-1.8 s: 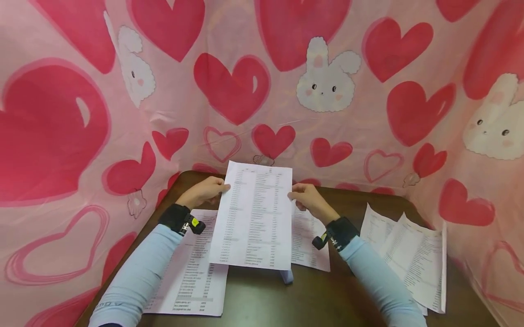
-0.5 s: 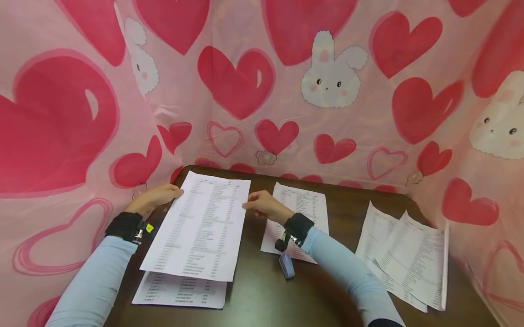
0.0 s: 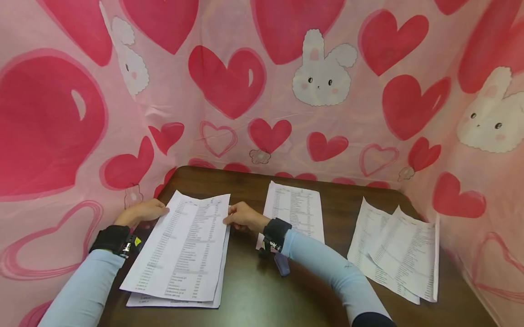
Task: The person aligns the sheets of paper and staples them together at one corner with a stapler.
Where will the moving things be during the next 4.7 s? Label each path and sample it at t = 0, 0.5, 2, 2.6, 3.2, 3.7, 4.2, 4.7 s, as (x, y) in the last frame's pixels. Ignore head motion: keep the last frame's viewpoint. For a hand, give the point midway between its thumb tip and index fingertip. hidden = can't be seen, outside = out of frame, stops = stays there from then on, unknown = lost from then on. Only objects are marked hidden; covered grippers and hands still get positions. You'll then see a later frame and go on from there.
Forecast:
printed sheet of paper: (295, 213) (295, 213) (295, 213) (295, 213) (293, 217) (292, 221) stops
left hand: (163, 217) (163, 223) (258, 191) (258, 206) (260, 213) (259, 213) (258, 213) (263, 204)
right hand: (221, 223) (222, 226) (310, 197) (319, 207) (318, 214) (316, 214) (316, 212) (314, 206)

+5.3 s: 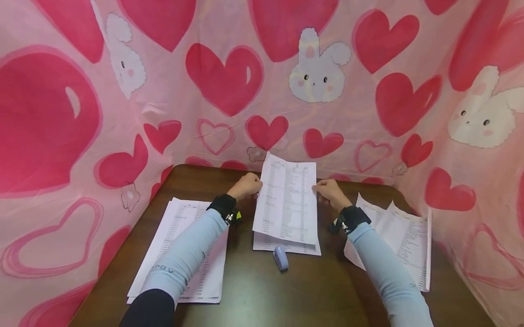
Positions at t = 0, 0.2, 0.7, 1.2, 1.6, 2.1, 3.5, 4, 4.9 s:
printed sheet of paper: (287, 198) (284, 191) (269, 188) (245, 193) (225, 201) (201, 213) (184, 241) stops
left hand: (256, 188) (252, 183) (234, 180) (210, 186) (190, 195) (166, 205) (152, 233) (152, 225) (195, 200)
right hand: (311, 189) (309, 181) (296, 178) (274, 183) (257, 190) (236, 201) (219, 227) (221, 226) (257, 202)

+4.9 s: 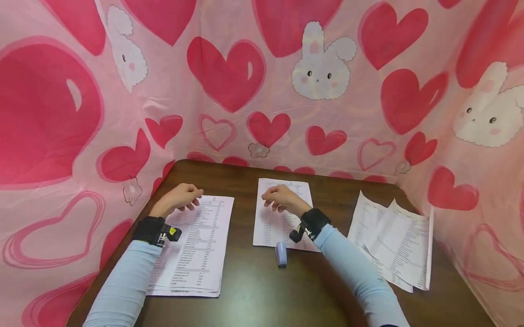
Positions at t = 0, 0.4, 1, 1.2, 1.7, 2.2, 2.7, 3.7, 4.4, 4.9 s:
printed sheet of paper: (284, 216) (284, 216) (284, 216) (284, 216) (284, 216) (287, 212) (285, 212) (280, 199) (268, 192) (248, 195)
left hand: (196, 196) (218, 193) (247, 194) (251, 197) (252, 205) (253, 207) (254, 208) (247, 195) (235, 187) (213, 193)
right hand: (259, 199) (272, 198) (297, 201) (301, 202) (308, 207) (312, 209) (310, 209) (305, 197) (294, 189) (276, 190)

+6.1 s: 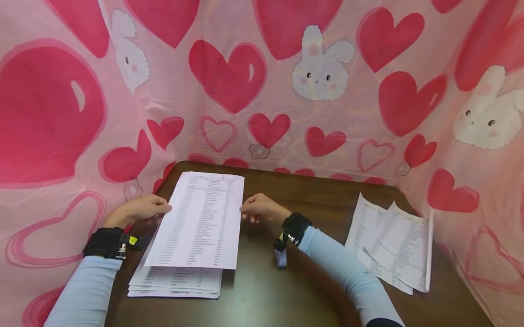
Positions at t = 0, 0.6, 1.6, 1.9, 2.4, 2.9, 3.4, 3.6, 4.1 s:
printed sheet of paper: (201, 219) (193, 231) (191, 239) (191, 239) (208, 233) (212, 233) stops
left hand: (165, 215) (158, 226) (151, 224) (154, 228) (175, 222) (189, 209) (237, 198) (257, 198) (300, 211)
right hand: (236, 213) (226, 223) (225, 231) (223, 231) (238, 225) (253, 206) (283, 194) (294, 191) (320, 184)

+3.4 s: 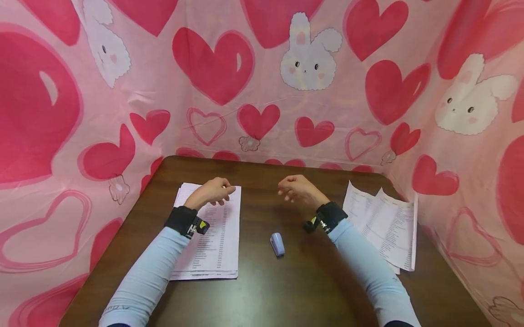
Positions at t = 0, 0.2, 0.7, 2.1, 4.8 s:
printed sheet with curled corners: (391, 228) (391, 228) (391, 228) (391, 228) (379, 225)
left hand: (228, 192) (248, 191) (292, 202) (346, 224) (347, 235)
right hand: (275, 187) (285, 183) (310, 175) (390, 194) (411, 227)

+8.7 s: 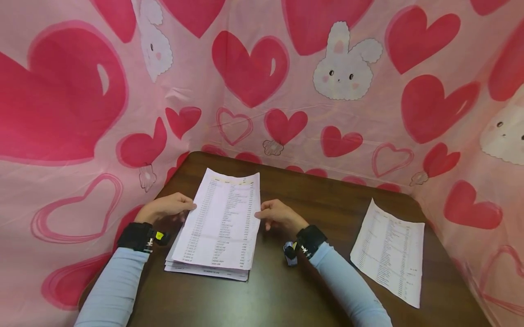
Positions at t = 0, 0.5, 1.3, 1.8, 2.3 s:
printed sheet with curled corners: (223, 219) (216, 227) stops
left hand: (190, 213) (188, 218) (222, 199) (290, 205) (339, 216)
right hand: (252, 217) (248, 225) (274, 203) (325, 206) (377, 217)

